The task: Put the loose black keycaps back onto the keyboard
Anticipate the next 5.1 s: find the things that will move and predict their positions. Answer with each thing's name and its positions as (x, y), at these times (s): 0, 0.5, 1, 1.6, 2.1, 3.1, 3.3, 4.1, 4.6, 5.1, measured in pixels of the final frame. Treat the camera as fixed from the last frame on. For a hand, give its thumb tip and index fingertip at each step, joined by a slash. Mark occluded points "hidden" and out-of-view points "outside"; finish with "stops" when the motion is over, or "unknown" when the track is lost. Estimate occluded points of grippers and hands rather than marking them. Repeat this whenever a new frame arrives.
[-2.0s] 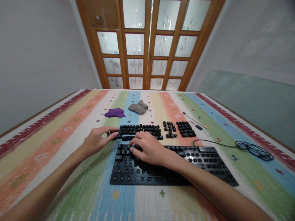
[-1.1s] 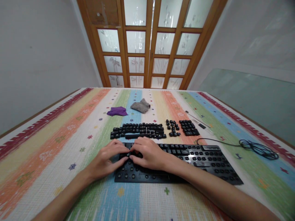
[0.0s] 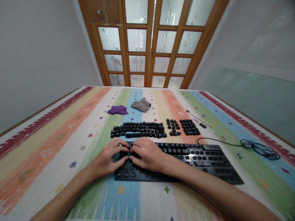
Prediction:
black keycap: hidden hidden hidden hidden hidden (126, 122) (125, 121) (131, 132) (133, 154) (133, 154)
left hand: (126, 154)/(131, 153) (126, 154)/(131, 153) (125, 155)/(130, 157) (126, 155)/(126, 160) (125, 155)/(126, 160) (127, 155)/(132, 154) (126, 156)/(132, 156) (126, 156)/(133, 152) (128, 155)/(134, 154) (127, 155)/(134, 151)
right hand: (130, 157)/(132, 154) (130, 157)/(131, 153) (130, 158)/(133, 159) (128, 165)/(131, 164) (129, 165)/(132, 164) (126, 123)/(125, 124) (125, 122)/(124, 123) (131, 133)/(132, 133) (134, 156)/(135, 157) (134, 156)/(135, 158)

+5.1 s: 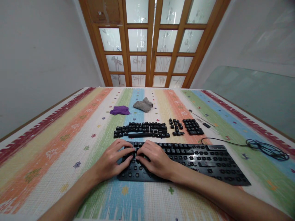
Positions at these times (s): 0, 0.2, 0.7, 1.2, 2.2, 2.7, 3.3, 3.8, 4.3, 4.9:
black keycap: hidden hidden hidden hidden hidden hidden hidden (131, 122) (128, 121) (136, 128)
left hand: (130, 155)/(137, 151) (130, 156)/(137, 153) (131, 157)/(138, 157) (133, 157)/(138, 156) (134, 158)/(139, 158) (134, 159)/(138, 160) (133, 161)/(143, 155) (133, 163)/(143, 152) (132, 161)/(139, 157) (128, 159)/(134, 154)
right hand: (137, 156)/(138, 158) (137, 157)/(138, 158) (137, 156)/(138, 158) (139, 158)/(139, 160) (139, 165)/(140, 163) (138, 164)/(141, 164) (138, 129)/(138, 131) (130, 122)/(129, 124) (129, 122)/(127, 121) (137, 130)/(136, 129)

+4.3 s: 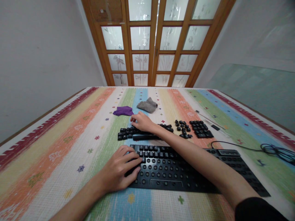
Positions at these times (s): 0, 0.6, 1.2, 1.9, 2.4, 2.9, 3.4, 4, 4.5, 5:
black keycap: (132, 122) (142, 131) (149, 159) stops
left hand: (139, 167)/(145, 162) (134, 165)/(140, 160) (137, 168)/(145, 162) (141, 170)/(151, 162) (141, 170)/(150, 162) (141, 168)/(150, 159) (141, 168)/(150, 163) stops
right hand: (133, 123)/(131, 122) (142, 133)/(142, 132) (151, 162)/(148, 158) (149, 164)/(149, 162) (149, 164)/(152, 165) (148, 162)/(150, 161) (150, 162)/(150, 162) (151, 166)/(153, 164) (148, 172)/(150, 163) (147, 172)/(151, 163)

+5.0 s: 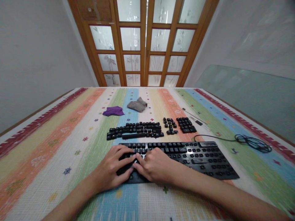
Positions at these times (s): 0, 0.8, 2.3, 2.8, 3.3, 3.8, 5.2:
black keycap: hidden hidden hidden hidden hidden (128, 123) (137, 142)
right hand: (134, 168)/(139, 160) (135, 167)/(138, 161) (137, 168)/(140, 164) (140, 160)/(144, 161) (134, 127)/(134, 129) (129, 123)/(128, 125) (138, 144)/(139, 143)

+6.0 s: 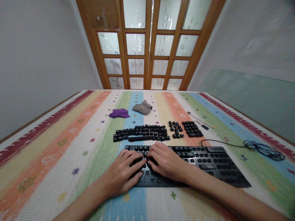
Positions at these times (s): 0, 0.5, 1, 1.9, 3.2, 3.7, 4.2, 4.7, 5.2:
right hand: (148, 160)/(149, 159) (148, 159)/(149, 160) (147, 161)/(148, 161) (148, 161)/(150, 163) (146, 177)/(146, 157) (145, 176)/(145, 159) (145, 174)/(145, 159) stops

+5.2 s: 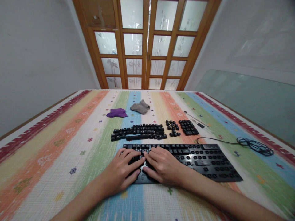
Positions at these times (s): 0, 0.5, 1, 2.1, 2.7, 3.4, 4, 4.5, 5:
black keycap: hidden hidden hidden (133, 124) (135, 124) (148, 156) (151, 158) stops
left hand: (137, 170)/(147, 160) (137, 169)/(146, 160) (138, 169)/(146, 162) (137, 168)/(145, 156) (134, 153)/(140, 147) (133, 150)/(138, 148) (144, 168)/(150, 162) stops
right hand: (143, 170)/(142, 157) (145, 165)/(144, 158) (146, 163)/(148, 164) (134, 124)/(132, 126) (135, 126)/(133, 123) (150, 157)/(149, 159) (154, 158)/(152, 161) stops

